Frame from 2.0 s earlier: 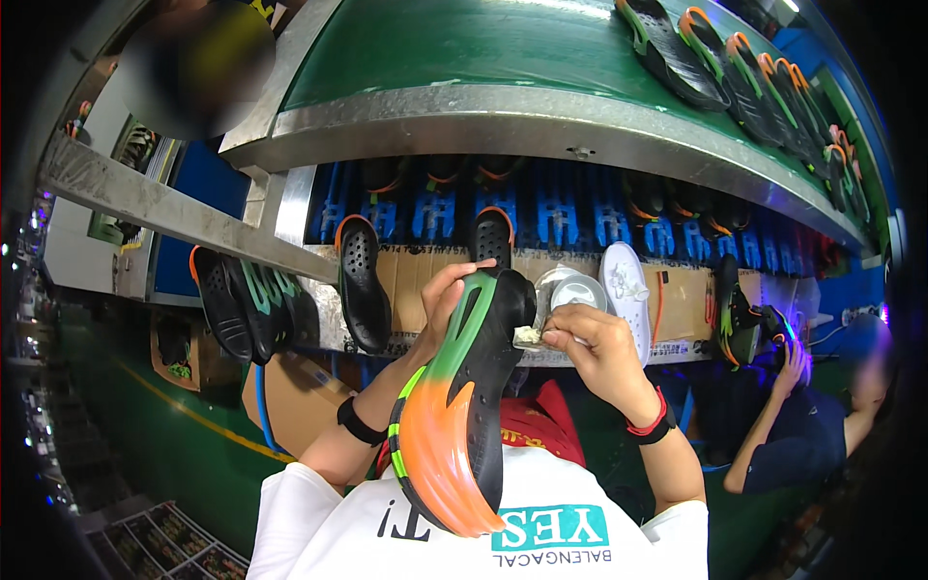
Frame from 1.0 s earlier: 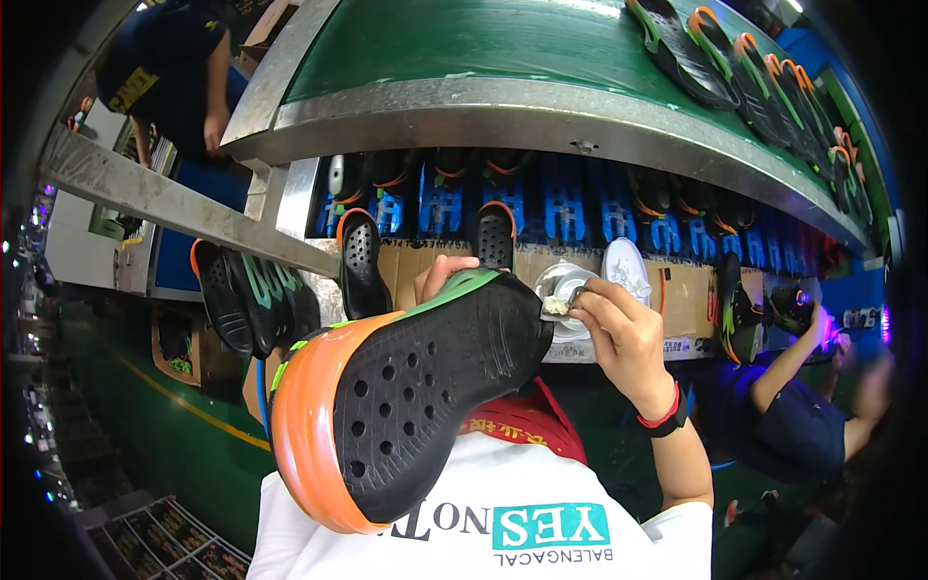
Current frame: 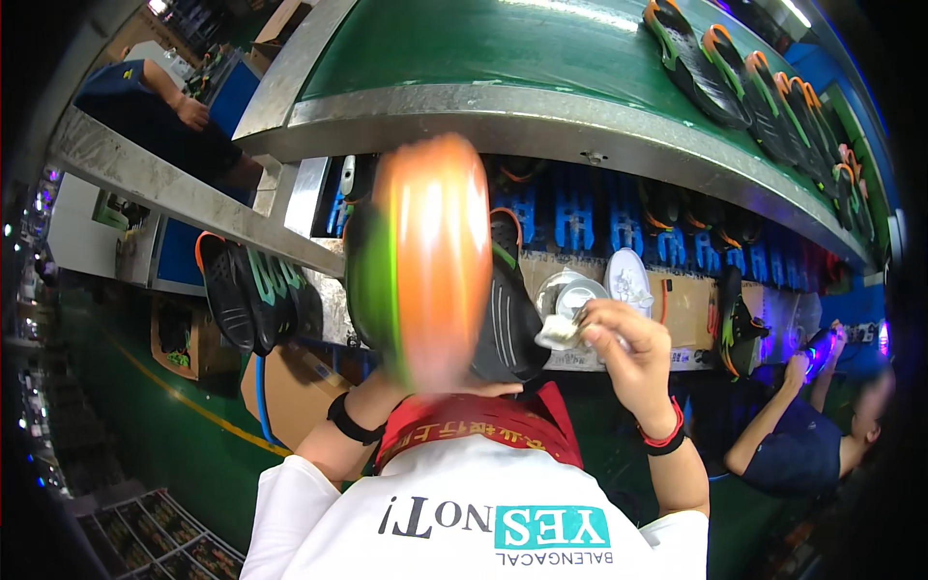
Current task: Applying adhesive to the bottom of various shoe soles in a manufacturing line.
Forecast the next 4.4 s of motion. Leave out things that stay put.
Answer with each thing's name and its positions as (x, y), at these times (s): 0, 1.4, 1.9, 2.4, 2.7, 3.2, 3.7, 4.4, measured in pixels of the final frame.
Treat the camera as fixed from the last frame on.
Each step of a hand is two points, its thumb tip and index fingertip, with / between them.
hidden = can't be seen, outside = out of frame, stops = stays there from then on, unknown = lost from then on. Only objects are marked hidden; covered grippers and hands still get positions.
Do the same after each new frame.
black shoe sole with orange and green trim: (435, 275) (543, 217) hidden hidden hidden hidden hidden hidden
small white adhesive applicator: (560, 332) (610, 293) (698, 337) (590, 321) (578, 310) (569, 305) (567, 303) (567, 297)
black shoe sole with orange and green trim: (506, 246) (506, 246) (506, 246) (506, 246) (532, 298) (526, 279) (490, 288) (481, 298)
left hand: (524, 379)/(521, 281) (530, 354)/(519, 223) (733, 99)/(719, 80) (486, 291)/(475, 251) (460, 318)/(450, 302) (433, 284)/(460, 287) (454, 336)/(447, 296) (460, 335)/(445, 285)
right hand: (585, 335)/(586, 326) (635, 299)/(639, 292) (708, 347)/(707, 340) (597, 329)/(597, 322) (577, 320)/(577, 313) (574, 309)/(573, 304) stops

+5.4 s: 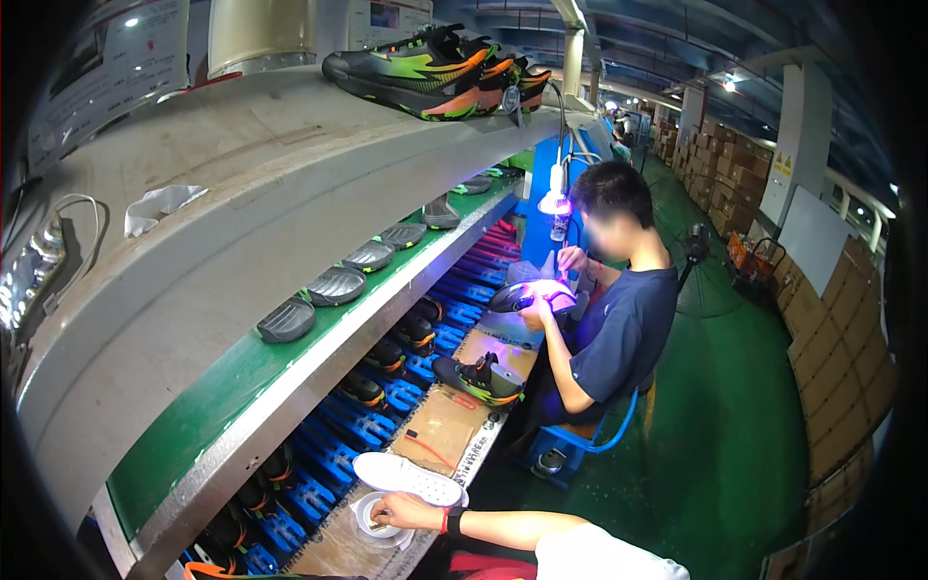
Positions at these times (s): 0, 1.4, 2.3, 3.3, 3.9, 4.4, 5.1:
black shoe sole with orange and green trim: (254, 576) outside outside outside stops
left hand: outside outside outside outside/(307, 578) outside stops
right hand: (378, 521)/(375, 517) (384, 507)/(388, 503) (388, 518)/(391, 515) (383, 516)/(385, 514) (381, 518)/(377, 515) (377, 521)/(373, 518) (380, 521)/(382, 518)

